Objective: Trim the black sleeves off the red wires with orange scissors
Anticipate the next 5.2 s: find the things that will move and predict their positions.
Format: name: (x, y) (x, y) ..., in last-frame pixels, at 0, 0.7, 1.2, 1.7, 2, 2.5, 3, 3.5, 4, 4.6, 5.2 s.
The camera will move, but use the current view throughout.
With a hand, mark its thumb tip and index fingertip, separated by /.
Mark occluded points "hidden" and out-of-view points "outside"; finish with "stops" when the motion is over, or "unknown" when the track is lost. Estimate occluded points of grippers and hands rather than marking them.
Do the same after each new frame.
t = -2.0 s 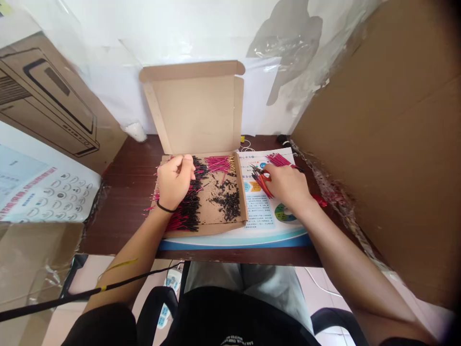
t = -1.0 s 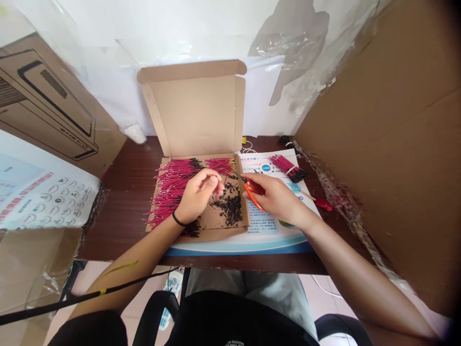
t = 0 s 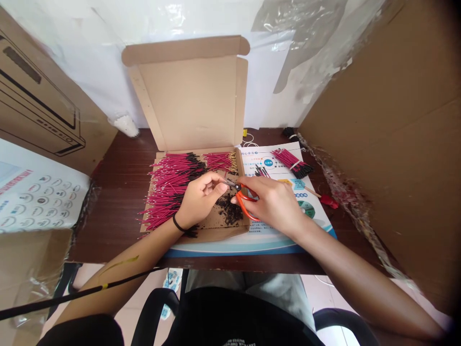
right hand: (234, 196)/(235, 181) (236, 197)/(242, 195) (237, 194)/(238, 185) (241, 192)/(242, 189) (238, 194)/(238, 186) (243, 191)/(241, 188) (239, 195)/(239, 188) (241, 194)/(243, 194) (241, 194)/(239, 189) (244, 193)/(244, 194) (244, 194)/(242, 192)

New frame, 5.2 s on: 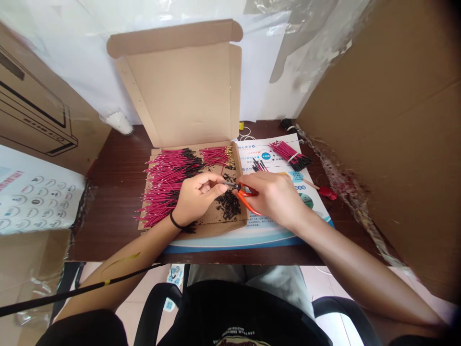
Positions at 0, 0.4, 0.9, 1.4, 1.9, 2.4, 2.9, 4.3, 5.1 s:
orange-handled scissors: (242, 193) (252, 187) (247, 189) (249, 188) (246, 186) (242, 191) (241, 192) (242, 187) (240, 192)
red wire with black sleeve: (228, 185) (210, 187) (213, 176) (222, 179) (225, 180) (227, 182) (226, 183) (221, 184) (225, 183)
left hand: (229, 186)/(225, 184) (210, 167)/(208, 167) (202, 158)/(207, 172) (219, 178)/(228, 172) (226, 180)/(228, 179) (225, 182)/(229, 183) (224, 183)/(228, 183) (221, 177)/(227, 181) (225, 180)/(226, 182)
right hand: (240, 188)/(239, 187) (231, 189)/(234, 186) (230, 199)/(229, 177) (233, 195)/(230, 167) (241, 183)/(235, 172) (237, 189)/(233, 176) (236, 191)/(230, 177) (242, 183)/(232, 173) (239, 187)/(233, 178)

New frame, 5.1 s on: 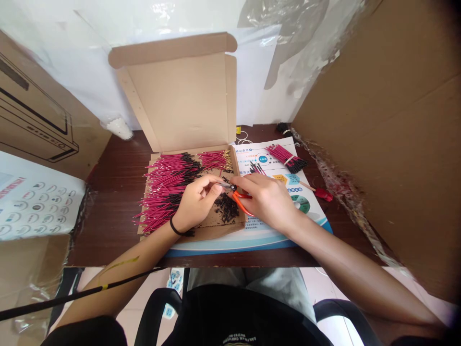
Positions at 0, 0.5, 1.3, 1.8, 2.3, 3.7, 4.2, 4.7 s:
orange-handled scissors: (238, 195) (244, 190) (247, 194) (263, 171) (262, 170) (243, 185) (240, 194) (242, 192)
red wire with black sleeve: (223, 186) (221, 198) (224, 186) hidden hidden hidden hidden hidden
red wire with black sleeve: hidden hidden hidden hidden (183, 187) (223, 178) (225, 184) (225, 185)
left hand: (223, 184)/(224, 185) (224, 183)/(224, 186) (218, 181)/(218, 180) (178, 155)/(181, 177) (182, 186)/(182, 190) (220, 177)/(224, 180) (226, 181)/(227, 185) (229, 183)/(229, 188)
right hand: (236, 190)/(230, 181) (237, 188)/(234, 186) (228, 202)/(231, 188) (262, 169)/(256, 164) (259, 167)/(259, 162) (241, 182)/(236, 173) (236, 188)/(234, 179) (235, 188)/(233, 180)

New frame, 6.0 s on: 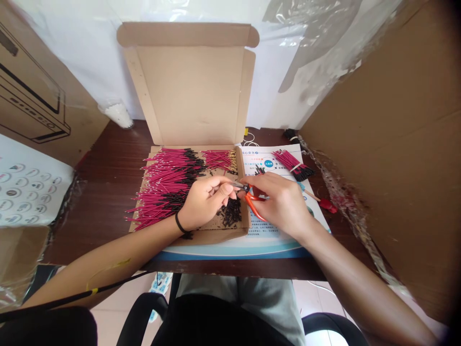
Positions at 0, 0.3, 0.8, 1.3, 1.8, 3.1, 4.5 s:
left hand: (234, 183)/(237, 192) (234, 185)/(235, 194) (234, 186)/(238, 192) (240, 188)/(232, 187) (240, 189)/(234, 192) (238, 190)/(232, 192) (238, 193)/(237, 199)

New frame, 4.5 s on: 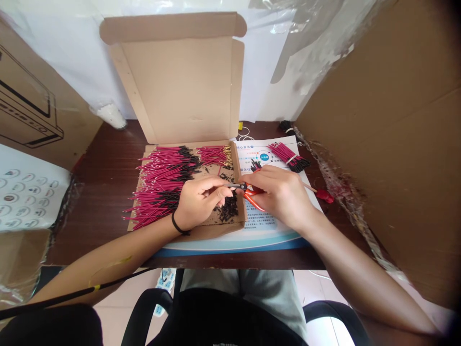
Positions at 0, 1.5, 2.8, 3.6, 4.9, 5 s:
red wire with black sleeve: (230, 188) (227, 185) stops
left hand: (231, 187)/(231, 193) (229, 184)/(229, 186) (231, 185)/(225, 186) (229, 180)/(227, 182) stops
right hand: (242, 187)/(239, 185) (241, 188)/(234, 180) (238, 188)/(238, 184) (242, 184)/(239, 175) stops

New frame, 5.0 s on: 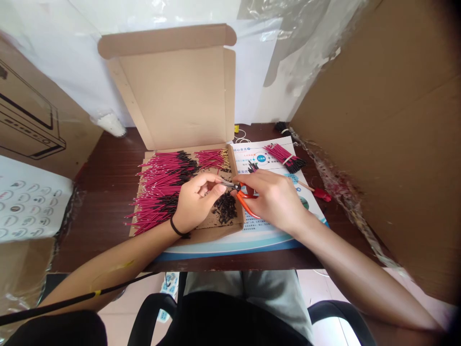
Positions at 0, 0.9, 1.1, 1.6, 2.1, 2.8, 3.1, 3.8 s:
orange-handled scissors: (241, 193) (241, 187) (239, 190) (248, 178) (247, 178) (243, 184) (244, 182) (242, 190)
red wire with black sleeve: (224, 185) (217, 179) (211, 177) (208, 167) (217, 178) (216, 175) (217, 177) (224, 183)
left hand: (225, 185)/(223, 184) (216, 178)/(218, 176) (218, 177)/(212, 171) (215, 175)/(208, 165) (220, 182)/(220, 173) (214, 173)/(218, 180) (218, 176)/(222, 174) (226, 182)/(227, 185)
right hand: (237, 189)/(232, 178) (244, 184)/(236, 177) (245, 183)/(236, 177) (255, 174)/(249, 170) (255, 174)/(249, 171) (247, 179)/(241, 174) (243, 180)/(240, 172) (239, 185)/(234, 177)

